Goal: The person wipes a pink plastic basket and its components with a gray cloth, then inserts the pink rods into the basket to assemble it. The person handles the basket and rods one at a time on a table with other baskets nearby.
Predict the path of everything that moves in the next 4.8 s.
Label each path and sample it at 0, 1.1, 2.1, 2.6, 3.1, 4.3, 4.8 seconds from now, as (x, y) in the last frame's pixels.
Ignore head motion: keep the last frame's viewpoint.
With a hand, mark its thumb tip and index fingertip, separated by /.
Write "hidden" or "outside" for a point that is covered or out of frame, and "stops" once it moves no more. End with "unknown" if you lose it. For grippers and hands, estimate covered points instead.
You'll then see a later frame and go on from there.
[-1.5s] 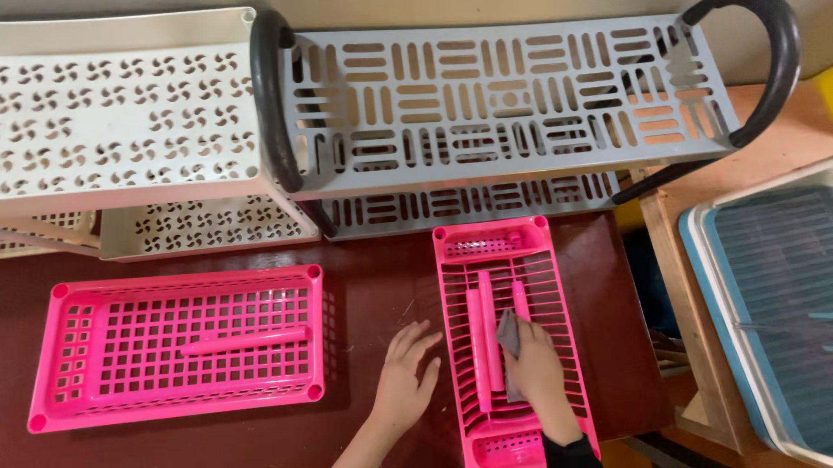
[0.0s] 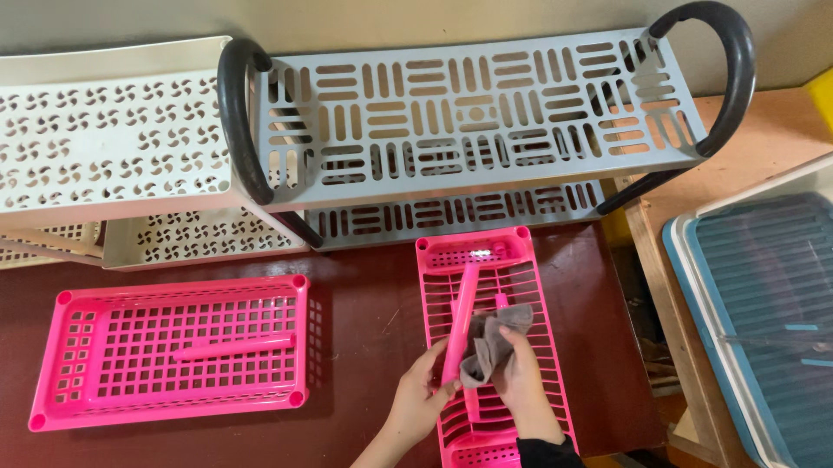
gray cloth: (492, 343) (500, 298) (496, 303) (501, 303) (499, 304) (500, 308) (478, 324)
pink plastic rod: (461, 325) (475, 348) (475, 347) (478, 351) (472, 342) (465, 344) (468, 330)
left hand: (456, 385)/(448, 339) (457, 406)/(459, 357) (455, 409)/(458, 358) (462, 413)/(465, 362) (450, 391)/(453, 346) (441, 384)/(442, 364) (436, 375)/(436, 362)
right hand: (501, 328)/(485, 313) (495, 294)/(503, 275) (497, 293)/(498, 276) (509, 287)/(500, 275) (492, 294)/(505, 281) (511, 288)/(510, 282) (481, 302)/(478, 300)

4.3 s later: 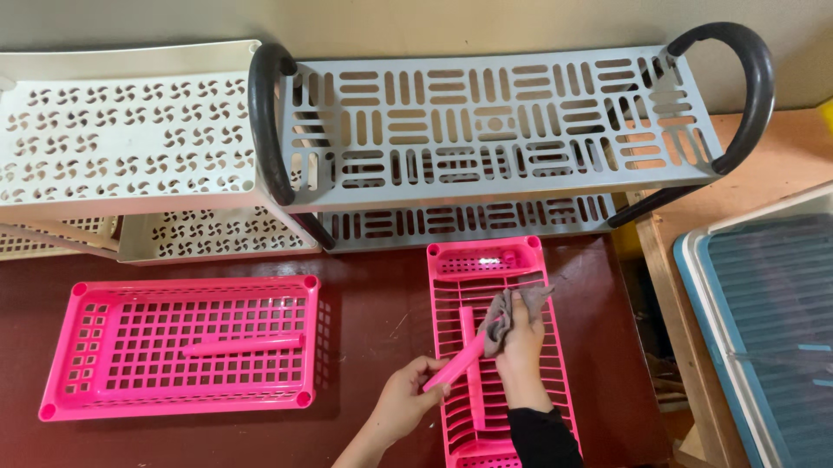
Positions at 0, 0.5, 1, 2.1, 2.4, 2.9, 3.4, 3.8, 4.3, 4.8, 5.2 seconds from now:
gray cloth: (509, 315) (487, 330) (473, 343) (506, 314) (502, 316) (459, 318) (385, 339) (338, 361) (294, 397) (292, 405) (282, 404)
pink plastic rod: (474, 348) (476, 335) (478, 330) (478, 348) (470, 351) (424, 357) (385, 332) (353, 322) (271, 352) (242, 357) (255, 359)
left hand: (449, 387)/(450, 367) (444, 378)/(444, 365) (445, 385)/(443, 370) (441, 389)/(448, 382) (436, 397)/(437, 386) (390, 407)/(394, 388) (348, 389)/(353, 373) (327, 396)/(318, 376) (271, 345)/(284, 332) (235, 355)/(246, 338) (259, 368)/(268, 350)
right hand: (520, 295)/(519, 289) (490, 307)/(488, 306) (472, 320)/(467, 321) (501, 302)/(513, 288) (524, 291)/(506, 289) (461, 296)/(465, 289) (387, 317)/(400, 302) (334, 345)/(339, 338) (286, 371)/(281, 390) (277, 382)/(275, 404) (262, 372)/(266, 396)

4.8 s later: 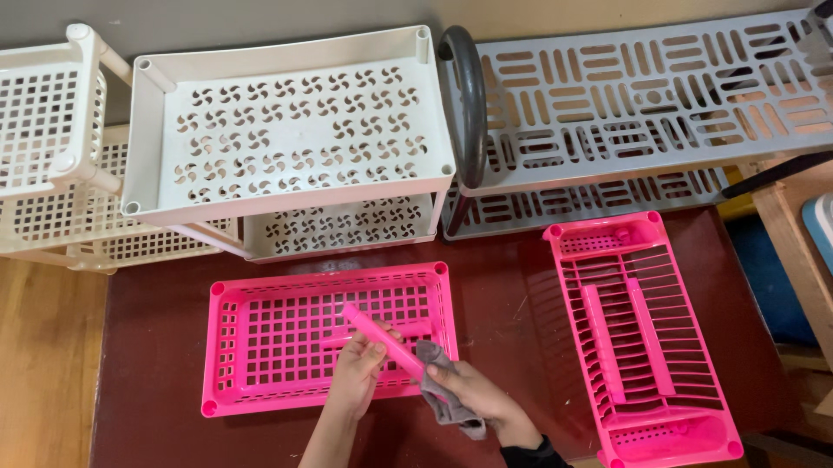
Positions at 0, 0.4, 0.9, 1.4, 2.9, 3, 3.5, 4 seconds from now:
gray cloth: (446, 389) (436, 388) (444, 380) (435, 352) (443, 345) (458, 328) (464, 323) (470, 325)
pink plastic rod: (389, 344) (398, 346) (413, 370) (440, 354) (460, 310) (463, 317) (463, 323) (462, 328)
left hand: (383, 342)/(386, 326) (404, 355)/(406, 337) (386, 357)/(391, 347) (388, 351)/(382, 356) (425, 368)/(427, 364) (431, 372)/(426, 369) (431, 375)/(422, 368) (425, 374)/(418, 377)
right hand: (431, 367)/(425, 389) (417, 357)/(413, 382) (433, 397)/(442, 388) (437, 375)/(433, 345) (435, 342)/(442, 324) (451, 322)/(456, 307) (462, 312)/(462, 302) (468, 308)/(468, 300)

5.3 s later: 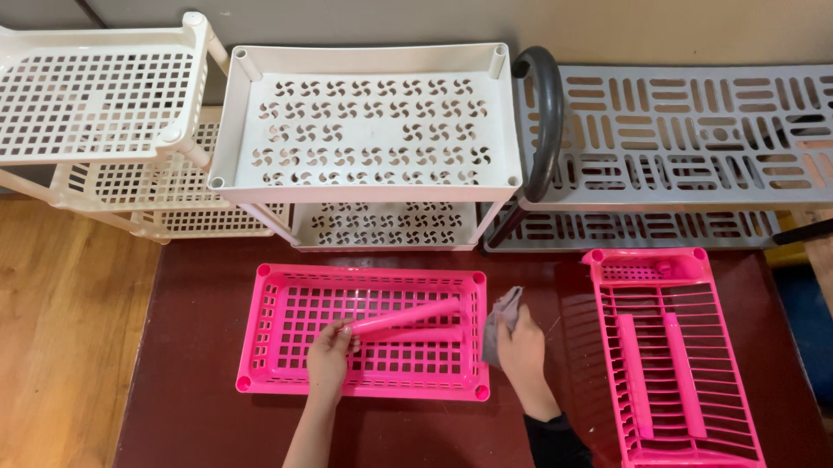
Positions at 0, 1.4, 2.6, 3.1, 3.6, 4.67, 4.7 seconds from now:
gray cloth: (501, 324) (657, 360) (665, 356) (668, 356) (627, 370) (630, 369) (638, 364)
pink plastic rod: (635, 374) (654, 355) (685, 355) (685, 357) (664, 340) (669, 344) (673, 348)
left hand: (346, 327)/(353, 319) (636, 417)/(612, 363) (625, 401)/(618, 393) (624, 403)/(615, 399) (608, 389)/(603, 391) (615, 404)/(613, 396) (616, 405)/(616, 397)
right hand: (499, 315)/(512, 309) (645, 350)/(645, 340) (660, 345)/(663, 322) (659, 340)/(658, 328) (624, 354)/(623, 343) (625, 352)/(636, 339) (627, 351)/(641, 337)

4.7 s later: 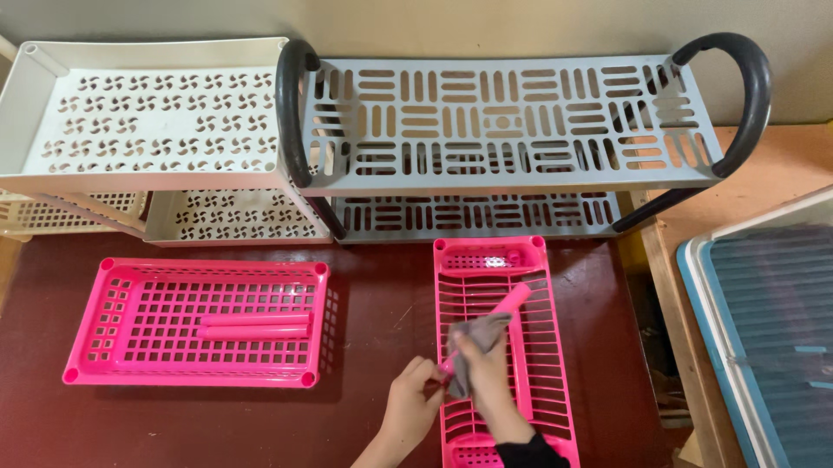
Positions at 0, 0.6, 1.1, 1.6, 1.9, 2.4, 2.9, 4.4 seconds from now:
gray cloth: (471, 347) (497, 333) (490, 328) (483, 335) (466, 344) (441, 349) (404, 344) (371, 333)
pink plastic rod: (484, 329) (480, 343) (471, 343) (463, 349) (452, 347) (407, 357) (372, 356) (321, 354)
left hand: (442, 388)/(440, 380) (438, 386)/(431, 387) (431, 387)/(424, 388) (421, 384)/(417, 384) (403, 383)/(397, 374) (355, 387)/(351, 375) (317, 389)/(312, 383) (268, 380)/(247, 381)
right hand: (459, 335)/(478, 321) (483, 312)/(488, 311) (475, 312)/(485, 308) (469, 324)/(482, 313) (452, 331)/(457, 323) (427, 332)/(443, 320) (401, 328)/(417, 316) (359, 319)/(392, 303)

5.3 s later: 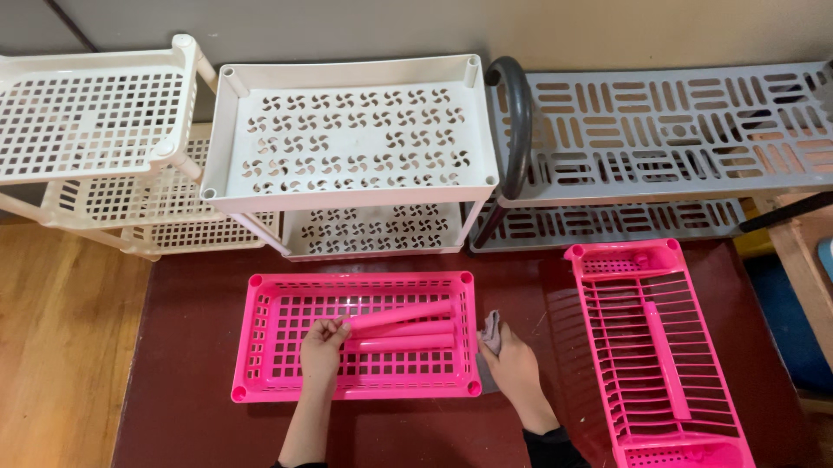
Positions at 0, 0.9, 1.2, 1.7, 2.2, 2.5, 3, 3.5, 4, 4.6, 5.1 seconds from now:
gray cloth: (491, 343) (668, 360) (643, 348) (654, 357) (644, 358) (688, 337) (681, 334) (685, 327) (676, 318) (654, 330) (663, 329)
pink plastic rod: (666, 361) (666, 361) (666, 361) (653, 354) (657, 355) (665, 365) (655, 363) (664, 358) (654, 350) (656, 331) (661, 337)
left hand: (344, 326)/(336, 334) (523, 359)/(519, 337) (595, 382)/(591, 360) (640, 417)/(619, 384) (627, 407)/(617, 398) (630, 407)/(624, 399) (620, 400)/(618, 392) (638, 402)/(631, 389) (628, 393)/(620, 383) (621, 386)/(620, 375) (631, 384)/(626, 378)
right hand: (480, 337)/(496, 333) (657, 348)/(682, 339) (643, 369)/(672, 335) (651, 351)/(646, 338) (644, 346)/(642, 333) (708, 322)/(681, 317) (705, 320)/(682, 314) (713, 305)/(688, 300) (684, 298)/(675, 292) (654, 311)/(645, 307) (682, 312)/(660, 306)

